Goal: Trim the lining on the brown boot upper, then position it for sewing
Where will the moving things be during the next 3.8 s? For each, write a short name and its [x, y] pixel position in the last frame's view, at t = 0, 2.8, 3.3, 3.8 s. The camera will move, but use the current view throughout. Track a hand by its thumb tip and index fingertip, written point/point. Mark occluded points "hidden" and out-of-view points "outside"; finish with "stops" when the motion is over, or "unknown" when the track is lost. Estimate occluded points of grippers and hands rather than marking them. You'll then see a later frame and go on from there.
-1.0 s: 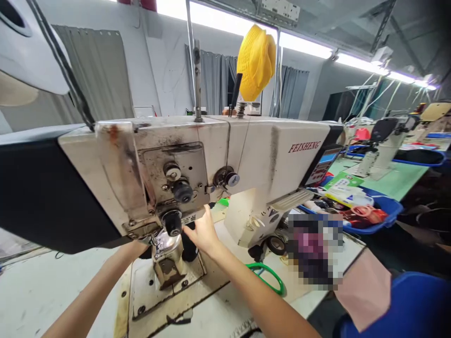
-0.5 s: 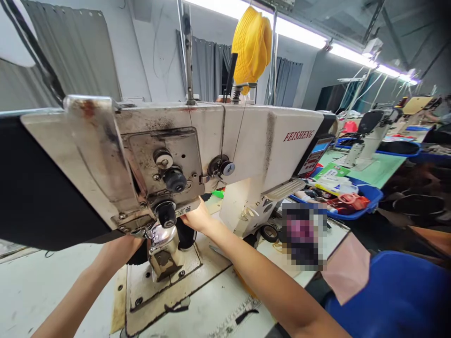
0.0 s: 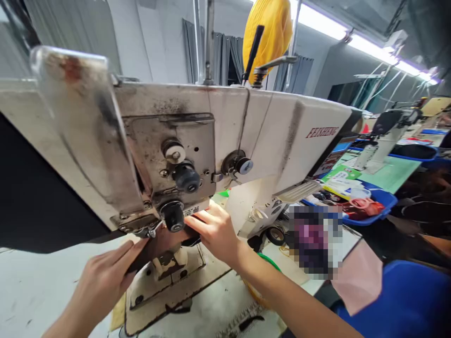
brown boot upper: [162, 244] [160, 261] [163, 259] [150, 256]
right hand: [195, 220]/[181, 217] [192, 231]/[160, 231] [189, 238]/[166, 233] [168, 224]/[161, 226]

